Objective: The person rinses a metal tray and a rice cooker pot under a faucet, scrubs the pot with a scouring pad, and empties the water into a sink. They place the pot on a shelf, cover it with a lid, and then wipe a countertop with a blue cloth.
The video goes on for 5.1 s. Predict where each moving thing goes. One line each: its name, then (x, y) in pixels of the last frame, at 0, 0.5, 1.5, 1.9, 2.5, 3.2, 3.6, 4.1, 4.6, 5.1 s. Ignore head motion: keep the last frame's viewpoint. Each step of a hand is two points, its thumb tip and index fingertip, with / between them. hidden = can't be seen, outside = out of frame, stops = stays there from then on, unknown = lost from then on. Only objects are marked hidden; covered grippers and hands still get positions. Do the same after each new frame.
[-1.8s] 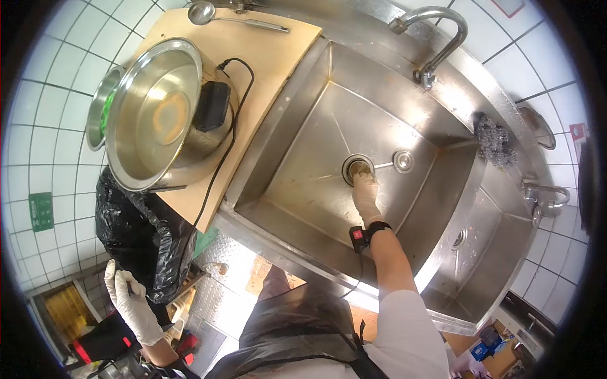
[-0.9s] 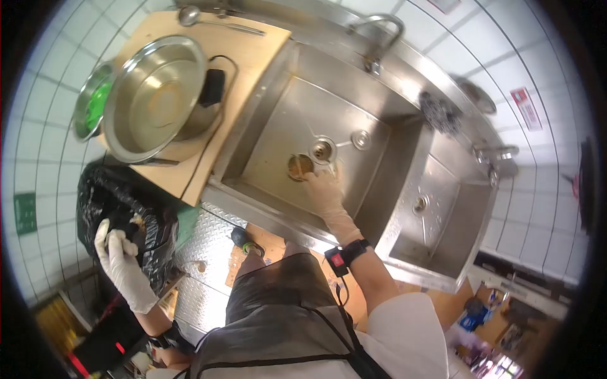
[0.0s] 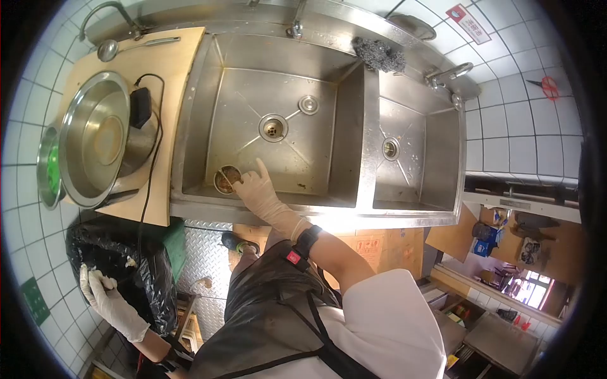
round metal sink strainer: (228, 179) (217, 182) (115, 292) (125, 293) (269, 128) (274, 128) stops
stainless steel rice cooker pot: (104, 139) (104, 139) (104, 139) (104, 139) (104, 139) (104, 139) (105, 139) (130, 113) (223, 103) (266, 106)
left hand: (91, 276)/(86, 264) (74, 261)/(73, 250) (97, 268)/(91, 256) (95, 269)/(89, 259) (86, 232)/(87, 226) (63, 195)/(72, 200) (65, 171)/(67, 169) (63, 107)/(55, 116) (229, 18)/(195, 12) (357, 35)/(334, 11)
right hand: (241, 189)/(242, 190) (227, 194)/(230, 193) (125, 293)/(120, 288) (135, 285)/(136, 282) (269, 135)/(274, 135) (194, 97)/(193, 91) (131, 109)/(150, 86) (201, 98)/(204, 101) (271, 130)/(258, 141) (269, 157)/(257, 165)

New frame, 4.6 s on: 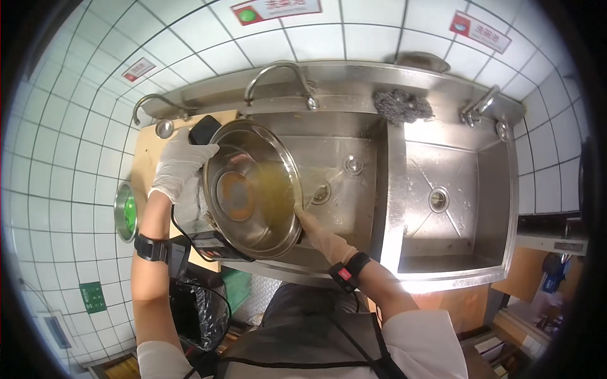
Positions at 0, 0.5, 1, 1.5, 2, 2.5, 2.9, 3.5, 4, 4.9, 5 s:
stainless steel rice cooker pot: (245, 191) (271, 197) (256, 190) (229, 208) (188, 260) (213, 364) outside outside outside outside outside
left hand: (213, 146)/(193, 141) (290, 150)/(269, 131) (346, 186)/(332, 142) (265, 216)/(243, 193) (142, 304)/(125, 305) outside outside outside outside outside outside
right hand: (294, 206)/(286, 213) (292, 229)/(284, 234) (268, 228)/(260, 229) (257, 239)/(250, 238) (238, 245)/(236, 240) (226, 337)/(228, 328) outside outside outside outside outside

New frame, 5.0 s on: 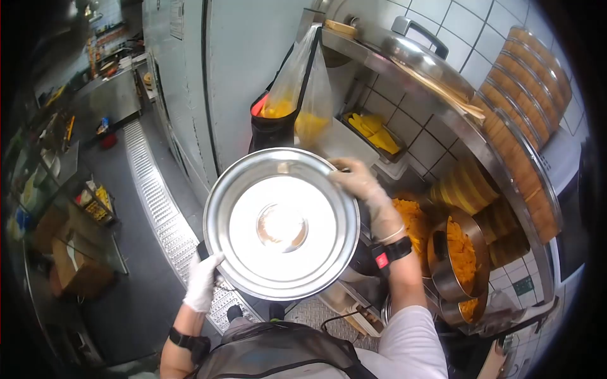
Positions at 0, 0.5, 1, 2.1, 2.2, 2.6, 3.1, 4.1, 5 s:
stainless steel rice cooker pot: (282, 224) (317, 194) (323, 195) (322, 194) (321, 194) (306, 238) (311, 224) (314, 215) outside
domed steel lid with handle: (424, 62) (424, 62) (408, 50) (408, 64) (390, 93) (339, 193) (328, 185) (324, 188) hidden
left hand: (221, 253)/(218, 245) (265, 206)/(261, 203) (274, 210)/(272, 204) (272, 206)/(272, 209) (272, 206)/(271, 208) (269, 203)/(271, 203) (265, 201)/(267, 203) (251, 195)/(263, 206) unknown
right hand: (330, 176)/(328, 165) (361, 156)/(362, 152) (386, 28)/(394, 25) (489, 28)/(477, 28) (494, 81)/(484, 79) (378, 223)/(387, 224) (350, 198)/(358, 196) (376, 177)/(369, 179) outside

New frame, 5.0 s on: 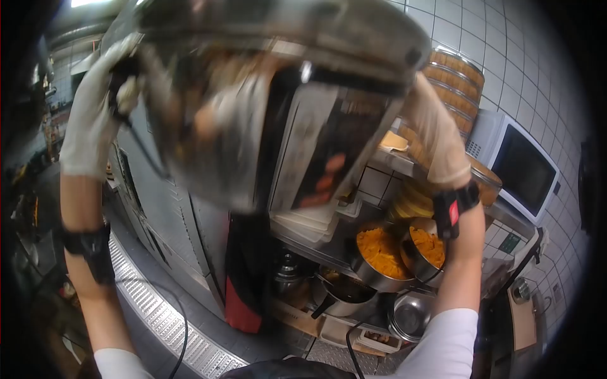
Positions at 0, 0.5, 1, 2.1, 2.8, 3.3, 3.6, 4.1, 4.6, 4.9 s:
stainless steel rice cooker pot: (275, 118) (352, 53) (356, 74) (356, 84) hidden hidden hidden hidden hidden hidden
domed steel lid with handle: (285, 21) (362, 8) (362, 39) (360, 61) hidden hidden hidden hidden hidden hidden
left hand: (113, 58)/(137, 52) outside/(276, 6) (305, 34)/(309, 39) (330, 24)/(321, 28) (88, 177)/(96, 173) unknown
right hand: (374, 71)/(369, 64) (420, 51)/(416, 47) (414, 79)/(410, 70) (383, 44)/(387, 51) (195, 173)/(190, 173) (102, 270)/(105, 273) (70, 263)/(71, 265) (78, 214)/(77, 216) (62, 193)/(61, 193) (79, 181)/(81, 181)

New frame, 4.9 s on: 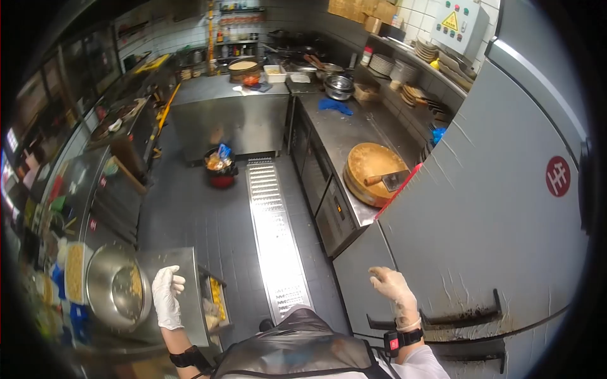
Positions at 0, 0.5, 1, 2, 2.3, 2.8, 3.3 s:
blue cleaning cloth: (335, 107) (335, 107) (335, 107) (349, 100) (408, 146) (332, 118) (398, 135)
left hand: (167, 270)/(173, 269) (180, 164)/(184, 168) (211, 104)/(213, 108) (275, 69)/(272, 72) (282, 75)/(281, 76) (297, 68)/(297, 70) (297, 65)/(297, 67)
right hand: (374, 279)/(372, 270) (332, 179)/(331, 179) (314, 130)/(313, 130) (353, 103)/(355, 102) (409, 143)/(414, 145) (327, 120)/(330, 121) (405, 129)/(409, 134)

